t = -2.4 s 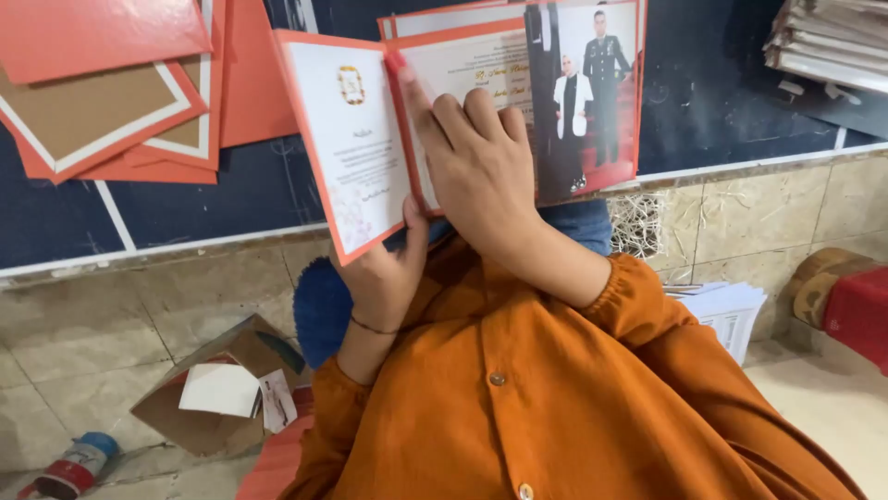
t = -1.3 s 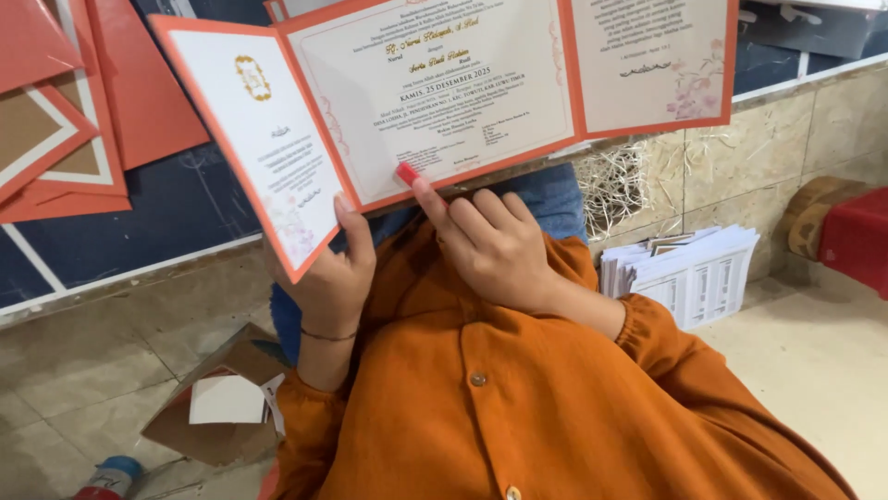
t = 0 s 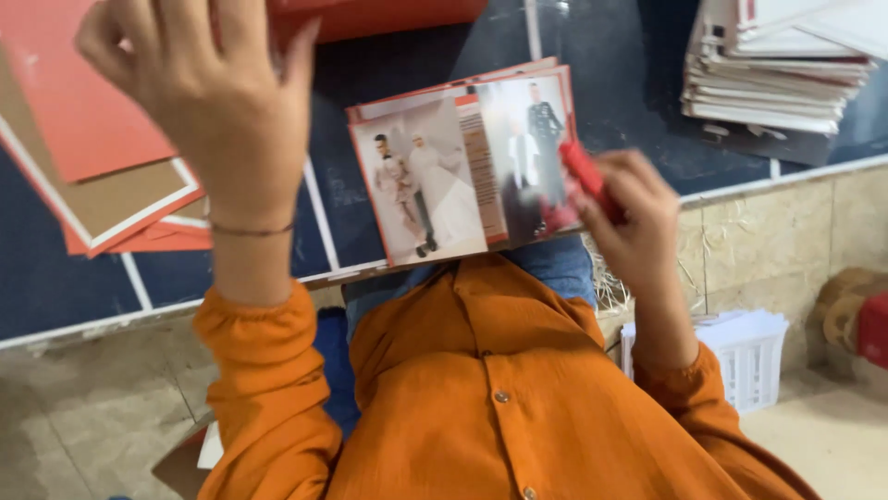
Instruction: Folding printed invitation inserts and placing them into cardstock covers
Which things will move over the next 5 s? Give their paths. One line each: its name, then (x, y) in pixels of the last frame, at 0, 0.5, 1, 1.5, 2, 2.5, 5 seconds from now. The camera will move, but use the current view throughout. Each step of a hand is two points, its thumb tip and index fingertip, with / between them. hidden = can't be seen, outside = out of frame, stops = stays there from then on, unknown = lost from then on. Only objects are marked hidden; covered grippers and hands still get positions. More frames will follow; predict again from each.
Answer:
red folding tool: (588, 178) (713, 157) outside outside outside (482, 286) hidden
printed trifold invitation insert: (805, 17) (801, 20) (796, 24) (672, 92) (512, 92) (523, 135) (166, 220)
orange and brown cardstock cover: hidden (475, 148) (460, 171) stops
left hand: (302, 7)/(260, 25) (462, 221)/(485, 202) (506, 232)/(517, 181) (539, 125)/(537, 85) (441, 118)/(423, 54) (469, 169)/(470, 133) (384, 247)/(340, 314)

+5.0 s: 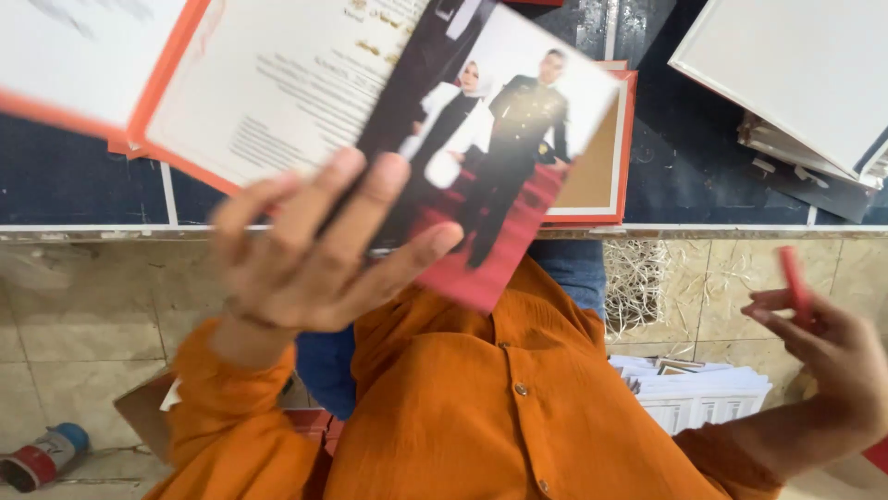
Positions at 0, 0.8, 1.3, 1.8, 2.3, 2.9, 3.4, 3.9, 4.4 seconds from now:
red folding tool: hidden hidden (868, 221) (790, 213) (717, 206) (619, 175) (618, 163) stops
printed trifold invitation insert: (319, 104) (548, 175) (635, 202) (665, 159) (545, 184) (504, 163) (510, 152) stops
orange and brown cardstock cover: (534, 150) (519, 151) (503, 159) stops
left hand: (456, 206)/(429, 248) (531, 179)/(562, 154) (433, 133)/(445, 116) (420, 55)/(418, 23) (436, 163)/(436, 173) (402, 159)/(386, 180) (414, 145)/(398, 166) (418, 142)/(402, 166) (422, 139)/(405, 161)

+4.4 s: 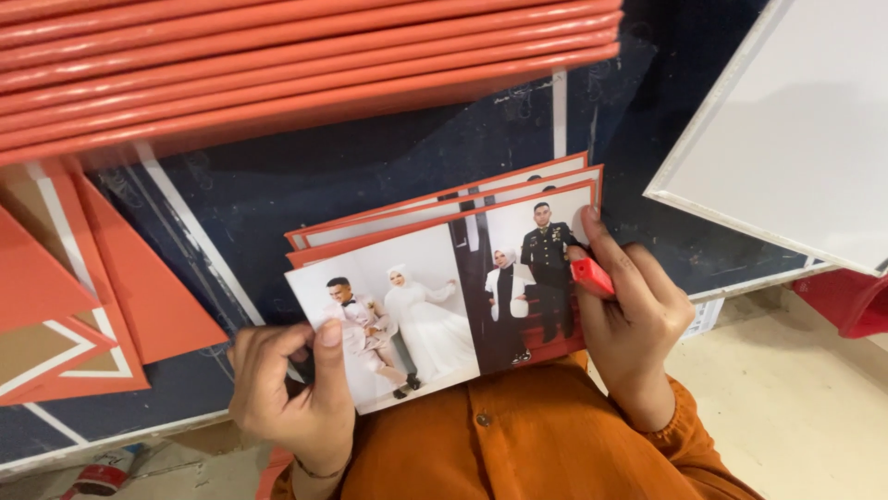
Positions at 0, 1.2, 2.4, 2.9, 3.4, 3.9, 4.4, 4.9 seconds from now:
red folding tool: (592, 278) (600, 277) (583, 260) (669, 292) (642, 297) (622, 284) (622, 280) (594, 336)
printed trifold invitation insert: (455, 294) (454, 308) (457, 307) (455, 305) (460, 313) (453, 306) (453, 307) (457, 335)
left hand: (331, 321)/(320, 336) (318, 322)/(315, 342) (339, 317)/(326, 348) (332, 316)/(320, 343) (337, 320)/(322, 351) (335, 315)/(319, 341) (337, 320)/(320, 351) (368, 366)/(302, 365)
right hand: (581, 247)/(594, 218) (569, 250)/(585, 219) (593, 255)/(595, 218) (612, 307)/(602, 260) (580, 332)/(594, 334) (583, 319)/(594, 331) (577, 314)/(623, 324) (614, 337)/(580, 328)

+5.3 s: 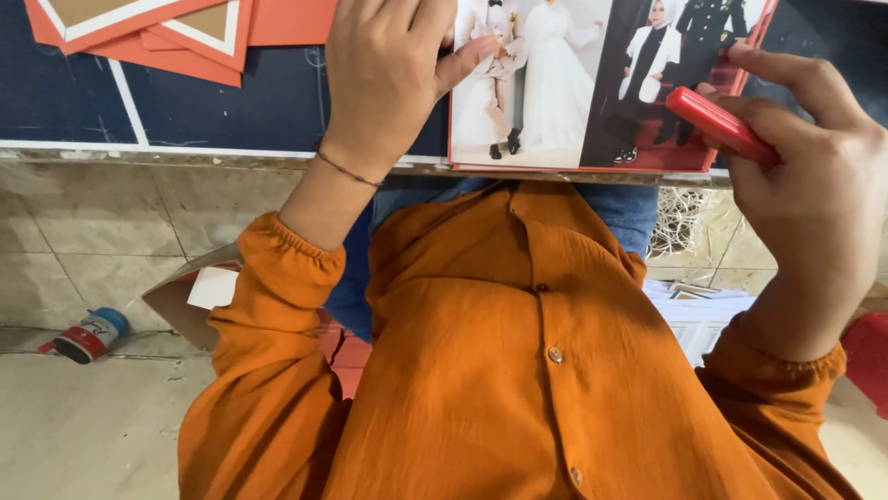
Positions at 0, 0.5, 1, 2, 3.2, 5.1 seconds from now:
red folding tool: (728, 131) (692, 89) (631, 56) (650, 85) (504, 21) outside
printed trifold invitation insert: (599, 67) (633, 26) (632, 0) (646, 2) (631, 30) (808, 6)
left hand: (503, 47)/(437, 20) (504, 23)/(434, 47) (491, 58)/(456, 58) (586, 126)/(571, 1) (463, 117)/(437, 78) outside
right hand: (759, 130)/(714, 100) (737, 107)/(714, 68) (699, 67)/(648, 31) (678, 107)/(659, 80) (557, 64)/outside outside

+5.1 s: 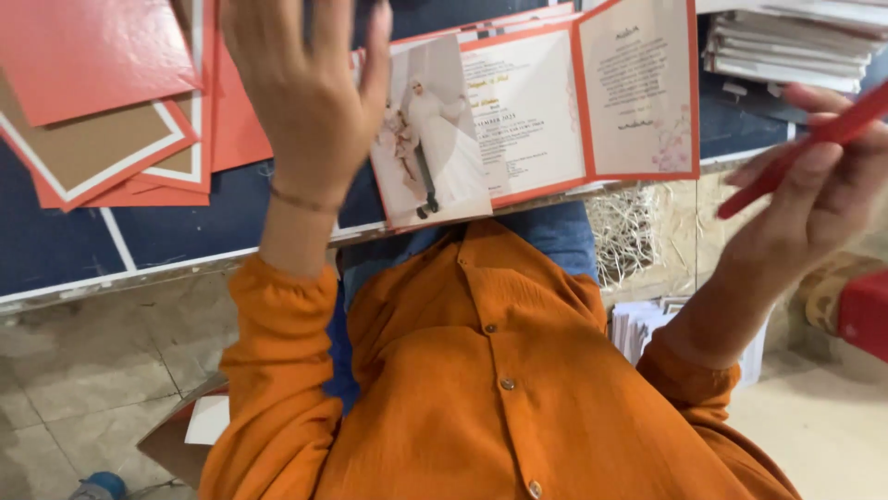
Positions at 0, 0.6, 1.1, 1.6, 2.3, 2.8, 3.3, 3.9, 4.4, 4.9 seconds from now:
red folding tool: (812, 146) (600, 103) (682, 20) (629, 218) (504, 251) (829, 187) (823, 259) (746, 225) (773, 194) (830, 127)
printed trifold invitation insert: hidden outside outside (579, 76) (555, 132) (454, 188) (213, 203) (193, 231) (407, 203) (589, 157)
orange and brown cardstock cover: hidden hidden (471, 110) (448, 126) (448, 126) (448, 126) (448, 126) (448, 126) (448, 126) (463, 96)
thin adhesive tape backing strip: hidden hidden hidden hidden (467, 217) (723, 88) (674, 200) hidden hidden hidden
left hand: (396, 37)/(380, 3) outside (467, 171)/(495, 148) (485, 197)/(511, 188) (431, 243)/(512, 204) (394, 197)/(392, 174) (64, 258)/(28, 242) (46, 138)/(52, 161) (250, 138)/(242, 151) (500, 136)/(500, 69)
right hand: (826, 146)/(806, 130) (616, 122)/(599, 121) outside (617, 160)/(611, 141) (466, 245)/(493, 236) (842, 139)/(842, 173) (859, 209)/(861, 214) (714, 246)/(712, 260) (604, 170)/(590, 157) (749, 135)/(767, 73)

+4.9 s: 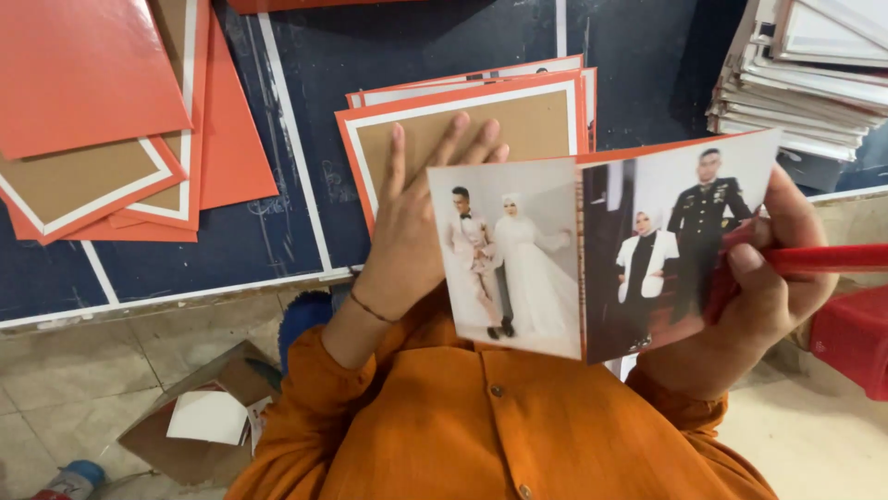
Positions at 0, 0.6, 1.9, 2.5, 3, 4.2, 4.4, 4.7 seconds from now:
red folding tool: (826, 260) (710, 230) (596, 178) (600, 179) (606, 173) (630, 302) (692, 299) (592, 197)
printed trifold invitation insert: (590, 250) (496, 220) (473, 176) (480, 175) (481, 176) (489, 191) (502, 222) (470, 194)
left hand: (501, 207)/(505, 144) (360, 244)/(350, 268) (368, 203)/(353, 226) (376, 188)/(364, 211) (372, 180)/(366, 208) (368, 177)/(366, 206) (356, 217)/(354, 230) (363, 230)/(359, 260)
right hand: (747, 253)/(769, 191) (640, 207)/(682, 165) (580, 161)/(586, 121) (583, 160)/(590, 123) (579, 157)/(591, 122) (582, 279)/(614, 282) (644, 235)/(693, 189) (577, 164)/(583, 122)

